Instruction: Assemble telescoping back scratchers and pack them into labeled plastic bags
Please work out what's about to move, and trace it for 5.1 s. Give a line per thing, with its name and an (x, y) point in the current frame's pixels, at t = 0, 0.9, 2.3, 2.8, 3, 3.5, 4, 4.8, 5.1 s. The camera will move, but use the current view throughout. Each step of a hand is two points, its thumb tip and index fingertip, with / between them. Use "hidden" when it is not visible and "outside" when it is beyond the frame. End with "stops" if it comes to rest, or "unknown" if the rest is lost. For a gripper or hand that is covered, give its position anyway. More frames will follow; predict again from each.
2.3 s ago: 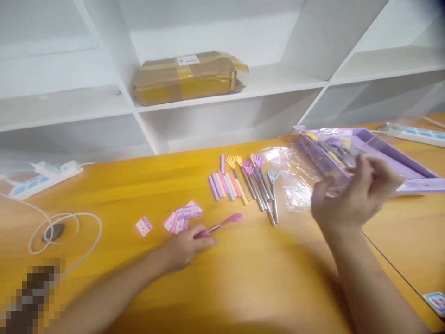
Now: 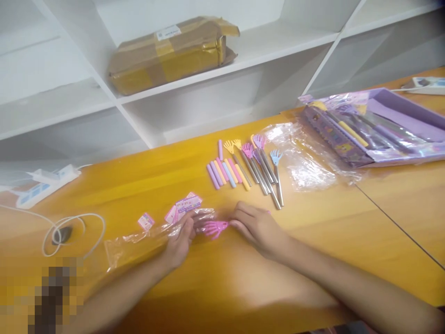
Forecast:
pink back scratcher: (228, 225) (232, 215) (230, 218) (218, 217) (219, 219) (212, 228) (202, 219) (193, 224) (191, 227)
clear plastic bag: (160, 238) (167, 231) (152, 233) (162, 224) (167, 224) (160, 224) (161, 213) (182, 219) (184, 224)
left hand: (191, 218)/(205, 213) (195, 221)/(206, 216) (198, 220)/(204, 216) (195, 218)/(199, 218) (200, 224)/(202, 220) (207, 232)/(211, 224) (195, 219)/(189, 216) (222, 263)/(224, 233) (224, 267)/(227, 243)
right hand: (232, 221)/(230, 222) (236, 210)/(234, 214) (237, 214)/(245, 217) (235, 216)/(244, 220) (236, 217)/(242, 217) (228, 229)/(237, 229) (236, 227)/(235, 227) (229, 256)/(226, 253) (228, 258)/(226, 253)

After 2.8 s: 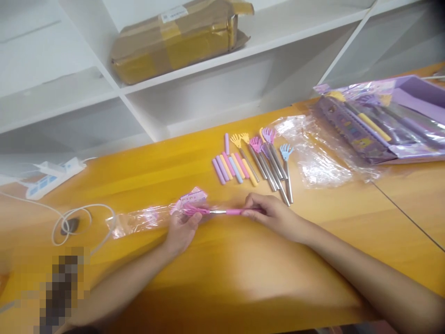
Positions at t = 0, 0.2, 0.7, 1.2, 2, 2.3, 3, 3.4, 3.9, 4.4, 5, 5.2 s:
pink back scratcher: (224, 212) (224, 214) (217, 223) (207, 214) (198, 218) (195, 221) (194, 218) (196, 215) (198, 216) (197, 217) (203, 220) (202, 221)
clear plastic bag: (167, 218) (171, 218) (165, 218) (165, 207) (187, 213) (188, 218) (186, 212) (189, 210) (189, 209) (186, 209) (192, 210) (193, 211)
left hand: (200, 213)/(203, 212) (205, 219)/(206, 215) (212, 226)/(217, 219) (200, 213)/(194, 210) (228, 258)/(230, 228) (229, 262)/(233, 238) (214, 235)/(224, 226) (211, 227)/(214, 218) (222, 235)/(225, 228) (227, 251)/(228, 240) (228, 254)/(233, 225) (230, 265)/(233, 232)
right hand: (241, 211)/(250, 215) (242, 212)/(248, 212) (234, 225)/(243, 225) (242, 222)/(241, 222) (235, 252)/(232, 249) (234, 253)/(232, 248) (234, 250)/(226, 248) (238, 260)/(228, 243) (229, 246)/(228, 243) (226, 244)/(227, 238) (225, 256)/(237, 257) (227, 258)/(244, 260)

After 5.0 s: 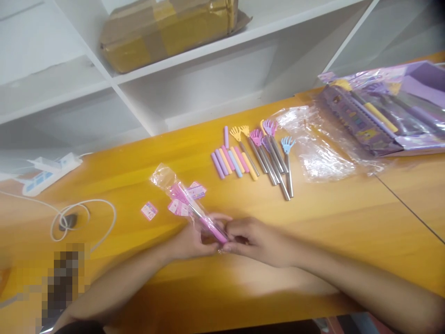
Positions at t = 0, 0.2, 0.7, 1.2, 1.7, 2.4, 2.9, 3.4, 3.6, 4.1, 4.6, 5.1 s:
pink back scratcher: (202, 215) (200, 216) (200, 218) (201, 217) (200, 218) (203, 212) (248, 130) (390, 84) (402, 81) (194, 236) (196, 257) (199, 257)
clear plastic bag: (191, 205) (191, 206) (190, 208) (191, 206) (188, 207) (193, 201) (224, 106) (385, 70) (399, 61) (186, 226) (193, 247) (196, 248)
left hand: (226, 249)/(232, 220) (229, 259)/(232, 227) (230, 257)/(231, 230) (229, 246)/(225, 240) (229, 244)/(229, 243) (223, 246)/(227, 228) (221, 243)/(228, 216) (220, 244)/(232, 230) (220, 245)/(232, 231) (163, 188)/(167, 181) (184, 200)/(183, 189) (189, 201)/(189, 195)
right hand: (224, 251)/(235, 252) (226, 253)/(243, 255) (226, 246)/(234, 259) (227, 238)/(234, 251) (230, 235)/(236, 249) (224, 246)/(232, 245) (271, 167)/(265, 172) (396, 108)/(390, 118) (408, 110)/(402, 118) (210, 263)/(218, 263) (203, 198)/(203, 190) (205, 195)/(207, 189)

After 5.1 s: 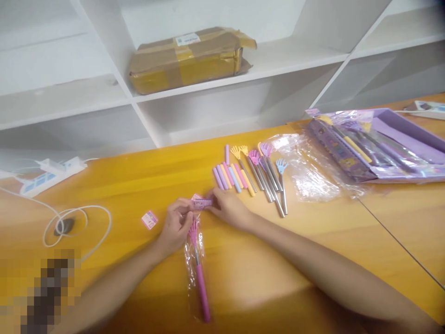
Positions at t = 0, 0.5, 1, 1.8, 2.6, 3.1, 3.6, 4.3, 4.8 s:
pink back scratcher: (199, 269) (201, 274) (200, 277) (204, 272) (201, 279) (200, 270) stops
purple and pink label card: (202, 203) (209, 196) (200, 227) (210, 216) (215, 200) (219, 198) (208, 197) (203, 202) (201, 206)
left hand: (192, 212)/(192, 205) (194, 222)/(200, 208) (193, 215)/(201, 206) (197, 220)/(198, 201) (194, 230)/(209, 208) (193, 221)/(201, 201) (186, 215)/(199, 198) (183, 213)/(200, 198) (182, 210)/(203, 197)
right hand: (206, 207)/(209, 201) (216, 196)/(213, 201) (208, 225)/(200, 223) (210, 215)/(209, 219) (212, 202)/(217, 206) (220, 201)/(216, 210) (214, 199)/(214, 205) (209, 203)/(207, 197) (211, 205)/(203, 201)

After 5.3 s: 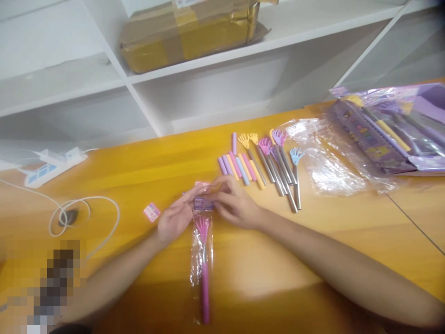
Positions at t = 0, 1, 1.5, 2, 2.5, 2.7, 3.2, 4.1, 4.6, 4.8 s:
pink back scratcher: (205, 266) (210, 270) (206, 270) (208, 274) (212, 269) (217, 266) (250, 265) (430, 131) stops
clear plastic bag: (203, 256) (209, 258) (205, 257) (207, 260) (210, 257) (213, 253) (239, 245) (420, 125) stops
purple and pink label card: (204, 203) (207, 207) (206, 205) (205, 206) (207, 207) (204, 203) (219, 205) (385, 94) stops
left hand: (185, 203)/(205, 186) (207, 218)/(209, 198) (205, 214)/(205, 197) (206, 210)/(201, 210) (202, 206)/(206, 204) (200, 202)/(204, 196) (196, 209)/(204, 205) (205, 218)/(207, 222) (200, 226)/(204, 233) (200, 229)/(206, 237)
right hand: (218, 205)/(207, 201) (215, 205)/(209, 202) (214, 215)/(208, 210) (208, 208)/(224, 210) (209, 206)/(211, 214) (216, 197)/(218, 207) (244, 257)/(248, 258) (367, 133)/(356, 131) (282, 169)/(291, 174) (281, 168)/(292, 172)

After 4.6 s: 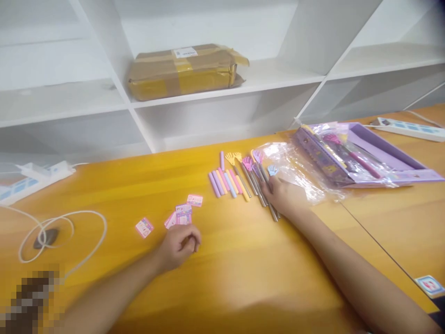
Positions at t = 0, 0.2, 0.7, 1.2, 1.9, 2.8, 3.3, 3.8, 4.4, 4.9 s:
yellow-claw metal back scratcher: hidden hidden hidden hidden (266, 177) (191, 235) (191, 236) (196, 230) (198, 233) (201, 247)
yellow handle grip: (243, 188) (243, 188) (243, 188) (243, 188) (243, 188) (243, 188) (241, 185) (212, 206) (225, 206) (208, 240)
purple-claw metal back scratcher: (265, 174) (265, 174) (265, 174) (265, 175) (266, 194) (261, 190) stops
left hand: (194, 238)/(198, 245) (194, 241)/(200, 249) (194, 241)/(201, 250) (198, 244)/(204, 251) (199, 245)/(206, 252) (195, 225)/(194, 238) (193, 228)/(195, 240) (192, 221)/(200, 238) (193, 218)/(198, 238) (200, 229)/(205, 253)
right hand: (263, 183)/(271, 188) (262, 183)/(271, 186) (263, 182)/(272, 183) (259, 184)/(265, 181) (265, 179)/(270, 186) (245, 194)/(255, 197) (245, 197)/(253, 202) (223, 215)/(229, 221) (229, 211)/(221, 209) (218, 245)/(211, 243)

